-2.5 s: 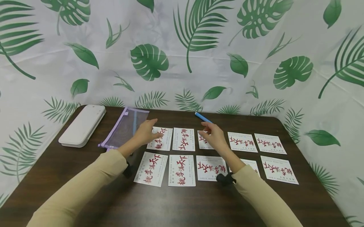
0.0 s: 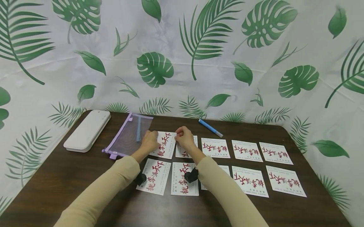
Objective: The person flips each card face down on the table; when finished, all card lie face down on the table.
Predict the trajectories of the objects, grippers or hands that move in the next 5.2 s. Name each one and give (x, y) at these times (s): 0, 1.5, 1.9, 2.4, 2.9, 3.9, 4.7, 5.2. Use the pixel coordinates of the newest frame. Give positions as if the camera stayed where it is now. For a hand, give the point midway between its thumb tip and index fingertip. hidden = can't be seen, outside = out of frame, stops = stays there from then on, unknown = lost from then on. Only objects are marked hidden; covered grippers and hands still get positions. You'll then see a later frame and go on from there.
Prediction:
white card with red calligraphy: (164, 144) (171, 120) (170, 125) (170, 131) (165, 139) stops
left hand: (160, 141) (167, 118) (164, 120) (162, 134) (156, 146) (156, 140) stops
right hand: (178, 135) (174, 133) (183, 129) (182, 133) (177, 143) stops

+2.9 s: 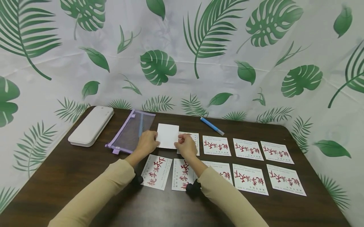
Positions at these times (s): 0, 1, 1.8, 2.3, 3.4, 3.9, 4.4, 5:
left hand: (158, 142) (158, 137) (159, 139) (159, 139) (177, 136) (183, 137) stops
right hand: (178, 140) (177, 142) (177, 142) (177, 142) (193, 132) (201, 137) (201, 137) (204, 133)

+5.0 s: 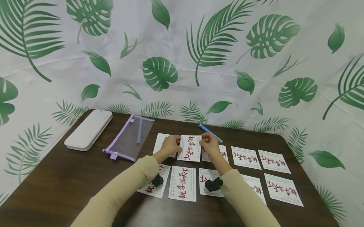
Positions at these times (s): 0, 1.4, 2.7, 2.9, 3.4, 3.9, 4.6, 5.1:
white card with red calligraphy: (189, 148) (189, 133) (189, 145) stops
left hand: (184, 143) (185, 128) (181, 148) (181, 149) (181, 151) (192, 146) (204, 147) (205, 148)
right hand: (203, 139) (188, 143) (200, 149) (199, 151) (200, 152) (219, 147) (227, 148) (227, 149)

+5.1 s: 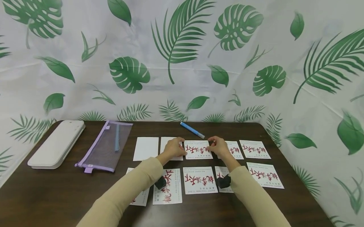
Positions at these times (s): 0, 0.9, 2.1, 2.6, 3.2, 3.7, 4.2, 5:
white card with red calligraphy: (198, 149) (200, 149) (189, 135) (195, 140) (198, 148) stops
left hand: (187, 147) (188, 144) (183, 129) (184, 143) (188, 150) (189, 154) (188, 155) (213, 147)
right hand: (209, 144) (213, 141) (201, 139) (210, 142) (213, 150) (213, 152) (213, 153) (240, 144)

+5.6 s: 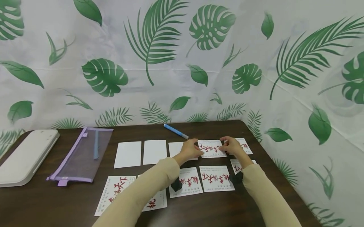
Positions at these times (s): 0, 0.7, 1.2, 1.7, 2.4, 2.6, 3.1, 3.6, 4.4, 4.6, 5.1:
white card with red calligraphy: (212, 149) (212, 148) (214, 146) (212, 147) (206, 137) (203, 135) (207, 135) (209, 144) (210, 149) stops
left hand: (202, 146) (202, 147) (202, 145) (200, 139) (198, 134) (202, 129) (195, 137) (200, 147) (202, 155) stops
right hand: (221, 144) (222, 143) (226, 138) (223, 139) (202, 147) (208, 142) (222, 136) (224, 144) (224, 149) stops

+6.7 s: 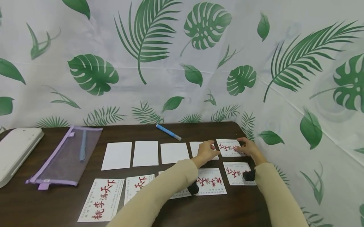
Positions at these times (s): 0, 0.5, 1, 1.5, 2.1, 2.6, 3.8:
white card with red calligraphy: (230, 148) (230, 148) (230, 148) (230, 149) (231, 149) (233, 144) (214, 134)
left hand: (218, 147) (220, 147) (222, 152) (222, 152) (222, 152) (222, 147) (205, 132)
right hand: (238, 145) (238, 145) (238, 146) (238, 146) (241, 143) (243, 138) (215, 141)

